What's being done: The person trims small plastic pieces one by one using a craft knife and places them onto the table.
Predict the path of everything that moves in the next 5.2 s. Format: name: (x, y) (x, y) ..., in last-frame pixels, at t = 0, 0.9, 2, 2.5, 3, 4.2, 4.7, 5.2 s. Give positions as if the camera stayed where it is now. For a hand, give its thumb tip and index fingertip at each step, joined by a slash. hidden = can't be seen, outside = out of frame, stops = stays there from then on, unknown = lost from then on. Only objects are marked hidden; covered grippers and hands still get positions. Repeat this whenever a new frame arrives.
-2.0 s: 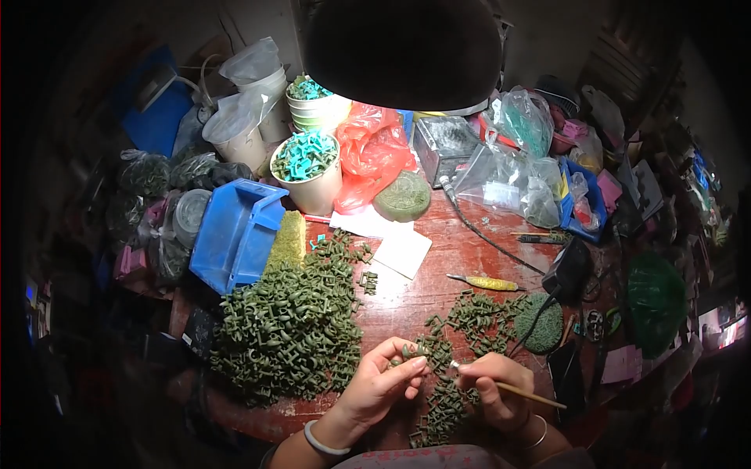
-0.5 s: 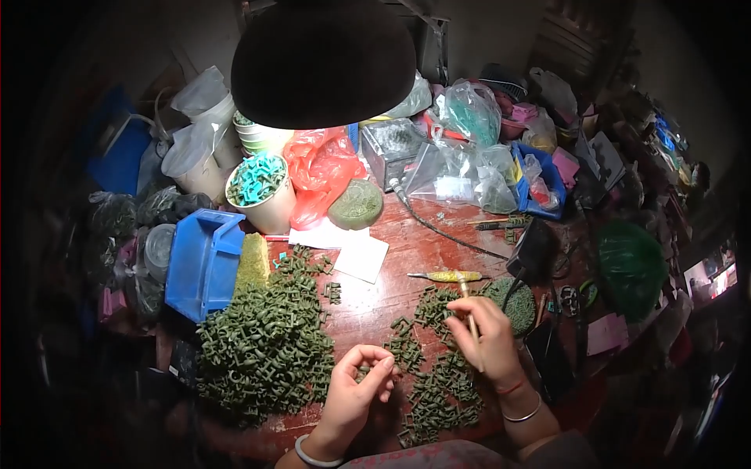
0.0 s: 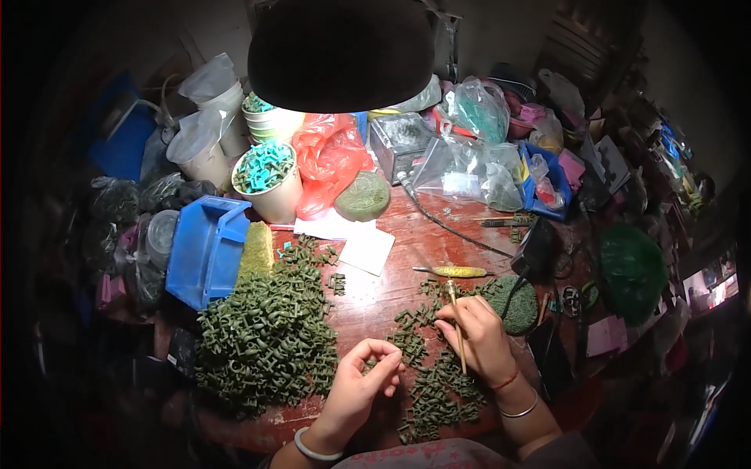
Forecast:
craft knife with wooden handle: (456, 325) (467, 356) (473, 364) (474, 366) (476, 356) (474, 335) (436, 353) (450, 352)
left hand: (396, 356)/(397, 354) (398, 357)/(395, 343) (403, 361)/(402, 340) (406, 364)/(406, 343) (401, 358)/(400, 335) (383, 351)/(385, 336) (378, 342)/(379, 345) (397, 351)/(400, 336)
right hand: (445, 324)/(445, 315) (476, 356)/(441, 332) (445, 361)/(436, 353) (446, 358)/(438, 346) (444, 349)/(441, 335) (450, 326)/(442, 313) (422, 360)/(421, 342) (428, 355)/(429, 344)

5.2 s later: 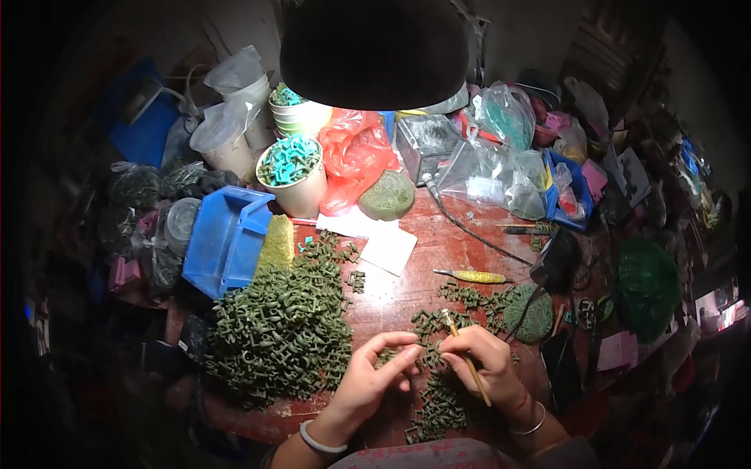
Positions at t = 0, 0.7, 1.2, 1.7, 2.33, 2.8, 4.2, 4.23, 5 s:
craft knife with wooden handle: (466, 356) (480, 370) (466, 353) (482, 361) (493, 359) (450, 366) (487, 376) (487, 376) (491, 370)
small green plastic piece: (432, 351) (420, 357) (434, 362) (415, 347) (412, 350) (397, 341) hidden hidden hidden
left hand: (412, 353)/(416, 338) (420, 364)/(424, 352) (430, 374)/(426, 354) (418, 364)/(421, 337) (418, 364)/(420, 339) (395, 350)/(403, 329) (421, 367)/(423, 343) stops
right hand: (443, 359)/(446, 348) (457, 361)/(455, 346) (442, 365)/(443, 341) (461, 356)/(460, 341) (468, 348)/(461, 339) (438, 363)/(433, 345) (458, 372)/(451, 358) (459, 371)/(451, 358) (458, 365)/(445, 355)

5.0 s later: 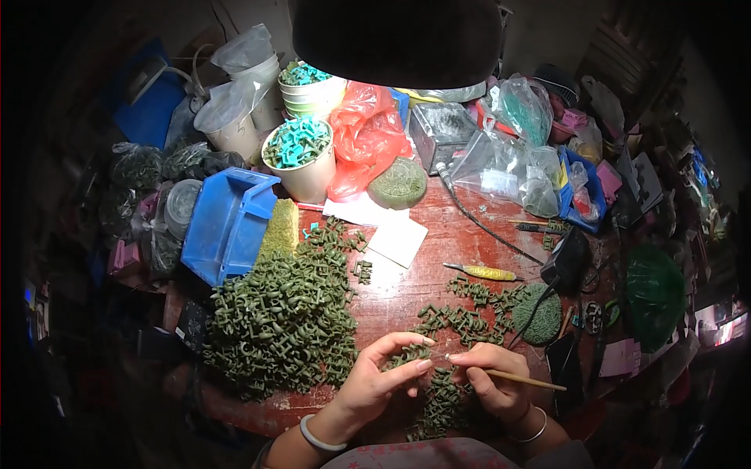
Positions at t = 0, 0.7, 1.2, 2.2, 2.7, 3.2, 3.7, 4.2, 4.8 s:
craft knife with wooden handle: (500, 374) (492, 380) (497, 376) (508, 361) (501, 382) (499, 384) (472, 336) (488, 361) (486, 375)
small green plastic piece: (417, 352) (417, 352) (416, 354) (425, 361) (422, 357) (422, 358) (408, 371) hidden hidden
small green plastic piece: hidden hidden hidden hidden hidden hidden hidden (450, 342) (421, 352)
left hand: (424, 362)/(428, 341) (424, 365)/(430, 343) (424, 366)/(429, 344) (426, 374)/(439, 345) (431, 376)/(434, 346) (430, 373)/(433, 345) (406, 355)/(415, 350) (420, 356)/(422, 347) (424, 365)/(428, 339)
right hand: (466, 367)/(454, 356) (460, 367)/(450, 355) (468, 360)/(457, 354) (476, 360)/(462, 354) (472, 370)/(459, 367) (469, 374)/(457, 370) (462, 333)/(463, 313) (466, 352)/(467, 343) (462, 364)/(462, 347)

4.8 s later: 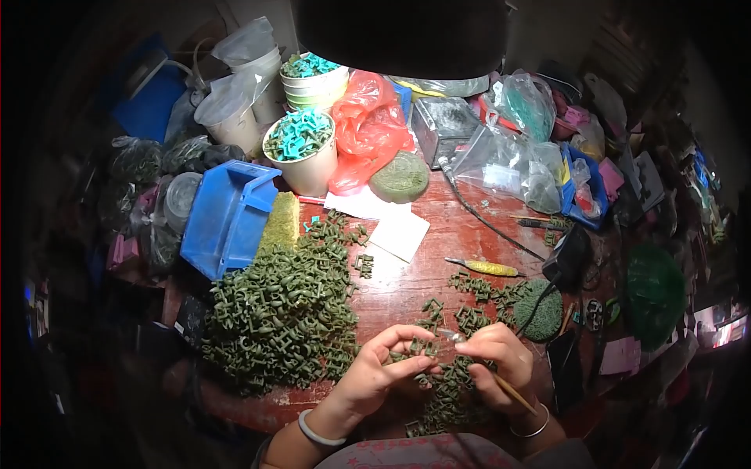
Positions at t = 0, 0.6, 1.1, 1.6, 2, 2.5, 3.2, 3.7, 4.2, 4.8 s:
craft knife with wooden handle: (488, 371) (488, 385) (493, 382) (488, 389) (484, 393) (493, 377) (493, 376) (508, 344) (477, 336) (451, 338)
small green plastic piece: (422, 347) (419, 344) (418, 343) (418, 343) (419, 344) (420, 343) (425, 349) (405, 335) hidden hidden
left hand: (426, 360)/(430, 334) (417, 354)/(421, 333) (416, 355)/(420, 334) (415, 356)/(419, 334) (415, 358)/(421, 334) (417, 357)/(423, 334) (428, 363)/(431, 340) (404, 346)/(413, 328) (328, 322)/(337, 268) (387, 333)/(398, 305)
right hand: (464, 360)/(465, 342) (459, 364)/(454, 357) (460, 367)/(458, 357) (457, 369)/(453, 362) (453, 373)/(450, 366) (462, 369)/(459, 358) (457, 364)/(453, 351) (485, 326)/(487, 311) (459, 336)/(464, 311) (447, 338)/(434, 313)

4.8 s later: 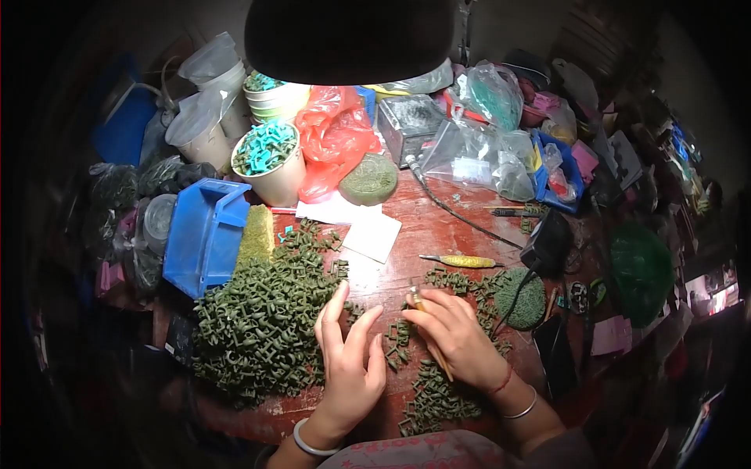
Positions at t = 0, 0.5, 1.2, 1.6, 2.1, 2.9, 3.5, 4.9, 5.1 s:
craft knife with wooden handle: (431, 334) (449, 334) (519, 368) (502, 425) (543, 347) (479, 360) (490, 348) (472, 348) (480, 329)
small green plastic piece: hidden hidden (399, 346) (393, 344) (382, 338) (388, 343) (390, 340) (384, 347) hidden
left hand: (365, 335)/(373, 307) (406, 357)/(407, 337) (405, 358)/(403, 336) (395, 355)/(396, 333) (383, 347)/(381, 330) (401, 352)/(397, 327) (397, 353)/(395, 330) (401, 353)/(405, 342) (389, 337)/(393, 328)
right hand: (427, 335)/(410, 311) (444, 330)/(439, 314) (589, 432)/(557, 445) outside (612, 356)/(560, 409) (436, 356)/(438, 343) (450, 346)/(449, 339) (435, 354)/(429, 347) (452, 318)/(449, 308)

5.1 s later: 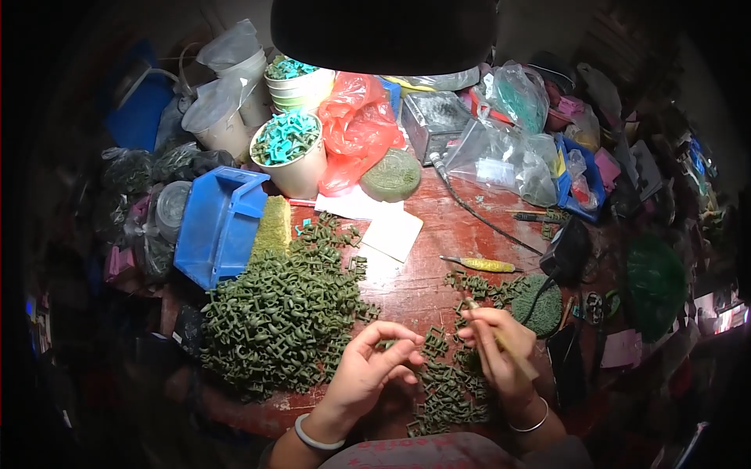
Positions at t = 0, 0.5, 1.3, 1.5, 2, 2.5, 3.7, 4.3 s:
craft knife with wooden handle: (499, 337) (455, 346) (466, 345) (468, 345) (488, 329) (481, 350) (484, 375) (493, 352)
small green plastic piece: hidden (436, 341) (431, 352) (434, 348) (432, 351) (407, 340) stops
left hand: (406, 340)/(410, 331) (410, 345)/(412, 335) (424, 360)/(423, 343) (425, 357)/(420, 344) (429, 364)/(419, 350) (415, 353)/(414, 328) stops
right hand: (472, 323)/(469, 313) (444, 349)/(442, 330) (438, 357)/(444, 334) (437, 362)/(446, 334) (460, 329)/(458, 322) (469, 353)/(459, 330) (451, 371)/(450, 359) (462, 346)/(461, 338)

